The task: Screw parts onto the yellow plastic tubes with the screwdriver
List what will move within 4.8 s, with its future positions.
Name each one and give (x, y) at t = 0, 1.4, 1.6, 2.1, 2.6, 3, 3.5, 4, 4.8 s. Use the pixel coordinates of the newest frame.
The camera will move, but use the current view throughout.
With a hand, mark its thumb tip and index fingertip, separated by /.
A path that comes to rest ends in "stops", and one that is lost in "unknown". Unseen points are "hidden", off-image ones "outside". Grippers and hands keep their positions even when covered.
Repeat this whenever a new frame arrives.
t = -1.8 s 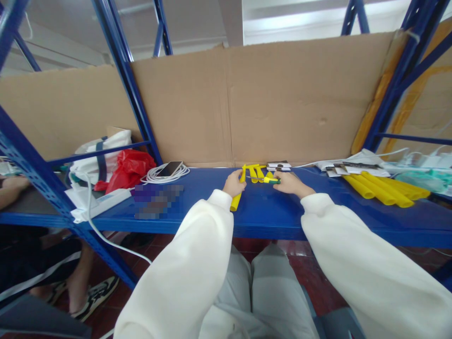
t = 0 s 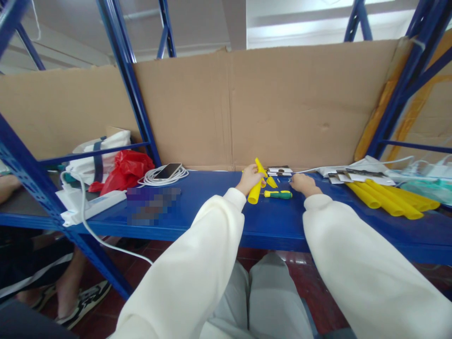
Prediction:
thin metal blade: hidden (262, 178) (266, 178) (265, 175) (283, 179) (296, 182) hidden hidden hidden
small yellow plastic clamp plate: hidden hidden hidden hidden (261, 177) (261, 177) (264, 175) (271, 166) (272, 182)
left hand: (263, 176)/(264, 168) (245, 186)/(261, 182) (246, 187)/(261, 183) stops
right hand: (293, 182)/(292, 181) (278, 178)/(274, 178) (271, 179)/(269, 181) (268, 180)/(271, 182) unknown

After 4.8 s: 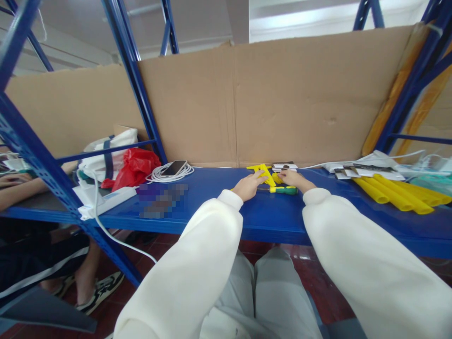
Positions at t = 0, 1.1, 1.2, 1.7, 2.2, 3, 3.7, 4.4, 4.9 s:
yellow T-shaped plastic scraper handle: (265, 175) (270, 169) (262, 164) (257, 172) (252, 172) stops
left hand: (253, 184)/(268, 179) (260, 184)/(267, 174) (257, 179)/(261, 169) (256, 175)/(253, 173) (257, 181)/(257, 174) (255, 180)/(257, 177) (252, 171)/(254, 164) (241, 176)/(242, 165) (241, 176)/(243, 166)
right hand: (278, 176)/(276, 180) (286, 158)/(287, 159) (284, 157)/(285, 158) (277, 168)/(277, 166) (275, 170)/(276, 169) (273, 172)/(274, 172) (267, 184)/(267, 181) (330, 179)/(330, 178) unknown

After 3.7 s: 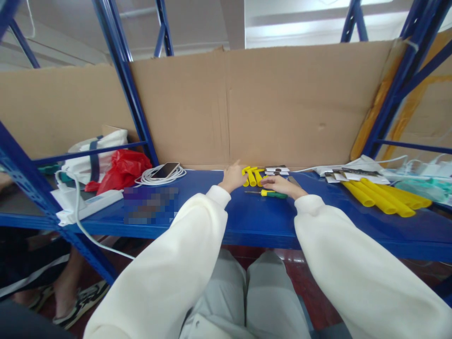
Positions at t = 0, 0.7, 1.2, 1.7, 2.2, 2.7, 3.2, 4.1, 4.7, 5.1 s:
yellow T-shaped plastic scraper handle: hidden hidden hidden (324, 151) (249, 166) (249, 169) (248, 170) (250, 179) (230, 168) (230, 188)
black and white packaging card: hidden hidden hidden (318, 136) (249, 161) (251, 163) (250, 166) (241, 167) (254, 165) (272, 168)
left hand: (245, 174)/(247, 167) (233, 179)/(235, 168) (234, 179)/(236, 169) (243, 174)/(240, 165) (247, 172)/(249, 167) (251, 176)/(253, 170) (248, 176)/(253, 175) (234, 166)/(238, 168) (219, 166)/(217, 167) (229, 178)/(223, 169)
right hand: (260, 187)/(260, 184) (321, 183)/(321, 182) unknown

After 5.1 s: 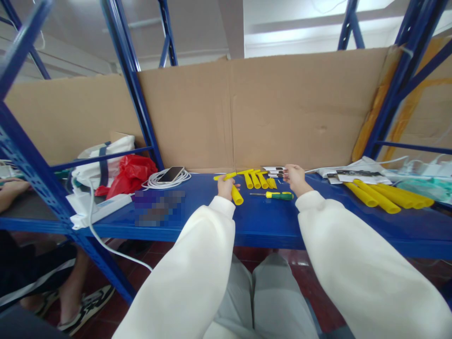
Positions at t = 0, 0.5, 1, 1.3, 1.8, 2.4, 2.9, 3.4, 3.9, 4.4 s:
green and yellow screwdriver: (274, 195) (274, 195) (274, 195) (273, 195) (271, 193) (272, 179) stops
yellow T-shaped plastic scraper handle: (234, 190) (238, 194) (239, 192) (239, 191) (239, 191) (243, 193) (245, 194) (242, 194) stops
left hand: (233, 181)/(226, 172) (242, 181)/(231, 173) (240, 177)/(242, 176) (240, 174)/(246, 178) (243, 173)/(247, 182) (246, 172)/(250, 179) (247, 176)/(253, 181) (245, 177)/(251, 182) stops
right hand: (282, 166)/(285, 164) (285, 169)/(286, 166) (278, 173)/(278, 173) (280, 200)/(280, 196) (279, 194)/(274, 191) (279, 184)/(273, 178) stops

